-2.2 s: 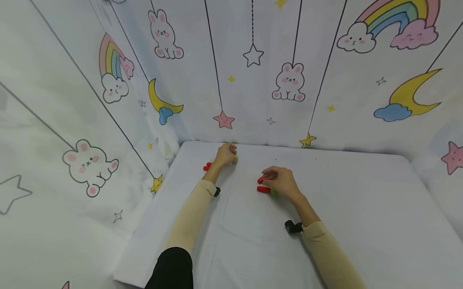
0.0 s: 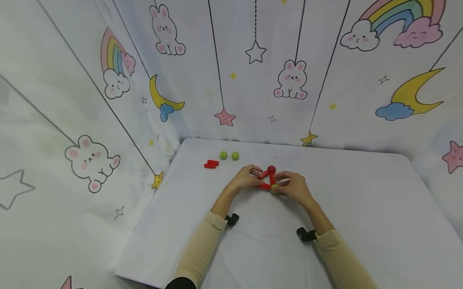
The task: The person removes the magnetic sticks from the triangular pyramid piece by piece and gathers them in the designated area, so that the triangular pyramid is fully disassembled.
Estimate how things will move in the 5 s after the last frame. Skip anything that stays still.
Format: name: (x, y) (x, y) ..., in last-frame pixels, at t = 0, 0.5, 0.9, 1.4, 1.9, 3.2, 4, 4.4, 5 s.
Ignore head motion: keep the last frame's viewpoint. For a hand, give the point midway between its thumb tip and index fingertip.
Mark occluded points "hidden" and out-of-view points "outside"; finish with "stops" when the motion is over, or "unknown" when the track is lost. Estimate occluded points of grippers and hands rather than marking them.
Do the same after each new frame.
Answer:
red magnetic stick: (265, 186) (265, 186) (265, 186) (254, 176) (247, 172) (210, 166) stops
red magnetic stick: hidden hidden hidden hidden (286, 194) (284, 194) (284, 195) (287, 199) (276, 202)
left hand: (264, 177) (264, 178) (262, 177) (251, 170) (243, 165) (203, 162) (204, 163) (202, 161) (206, 155)

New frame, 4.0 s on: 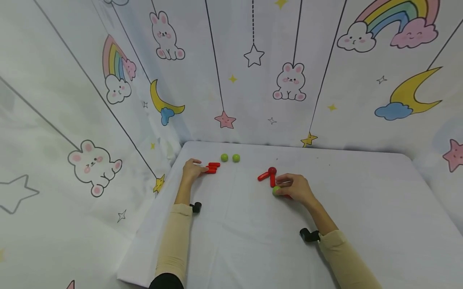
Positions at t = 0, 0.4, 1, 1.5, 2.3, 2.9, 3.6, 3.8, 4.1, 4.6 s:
red magnetic stick: (285, 197) (288, 201) (277, 203) (269, 199) (267, 188) (265, 192) (266, 191) (266, 191) (265, 192) (249, 181)
left hand: (205, 166) (203, 164) (207, 158) (219, 159) (253, 174) (261, 179) (264, 183) (264, 183) (263, 183) (247, 175)

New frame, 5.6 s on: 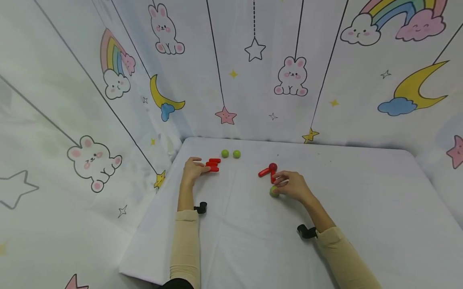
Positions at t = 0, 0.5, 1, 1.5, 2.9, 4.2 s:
green magnetic ball: (274, 191) (274, 192) (273, 191) (274, 191) (274, 191) (261, 160)
left hand: (206, 163) (203, 165) (203, 166) (202, 162) (201, 159) (223, 157)
right hand: (275, 185) (275, 186) (274, 186) (274, 186) (275, 186) (262, 156)

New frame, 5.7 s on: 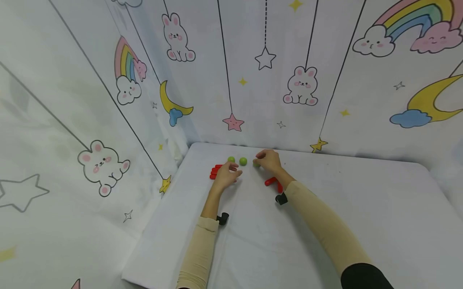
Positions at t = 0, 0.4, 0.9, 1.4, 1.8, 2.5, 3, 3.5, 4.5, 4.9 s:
red magnetic stick: (280, 187) (280, 187) (280, 187) (280, 187) (279, 188) (276, 191) (277, 196) (273, 195) (270, 196) (269, 196)
red magnetic ball: (279, 176) (279, 176) (279, 176) (279, 176) (280, 178) (279, 182) (280, 186) (278, 185) stops
left hand: (241, 169) (241, 169) (242, 170) (244, 171) (245, 172) (248, 173) (255, 177) (261, 178) stops
right hand: (258, 159) (259, 158) (269, 160) (278, 169) (281, 174) (283, 177) (285, 179) (283, 178) stops

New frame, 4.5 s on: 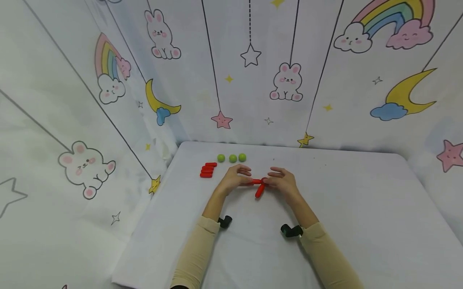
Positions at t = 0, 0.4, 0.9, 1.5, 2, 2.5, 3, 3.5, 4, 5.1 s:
red magnetic stick: (256, 181) (256, 182) (254, 183) (236, 172) (222, 171) (212, 173) (206, 175) (206, 176) stops
left hand: (253, 175) (252, 176) (250, 176) (233, 167) (217, 164) (207, 166) (199, 168) (200, 171) (199, 172) (214, 159)

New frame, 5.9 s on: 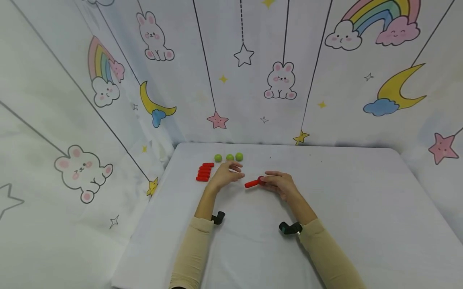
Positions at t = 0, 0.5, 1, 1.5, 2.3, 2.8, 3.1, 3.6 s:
red magnetic stick: (251, 184) (251, 182) (252, 180) (253, 178) (234, 170) (229, 173) (217, 177) (204, 182)
red magnetic ball: (261, 180) (261, 179) (261, 178) (262, 178) (264, 179) (262, 177) (260, 174) (258, 165)
left hand: (244, 171) (248, 173) (250, 175) (249, 174) (230, 166) (225, 168) (213, 171) (199, 175)
right hand: (265, 176) (265, 175) (265, 174) (266, 173) (269, 175) (267, 173) (264, 169) (261, 161)

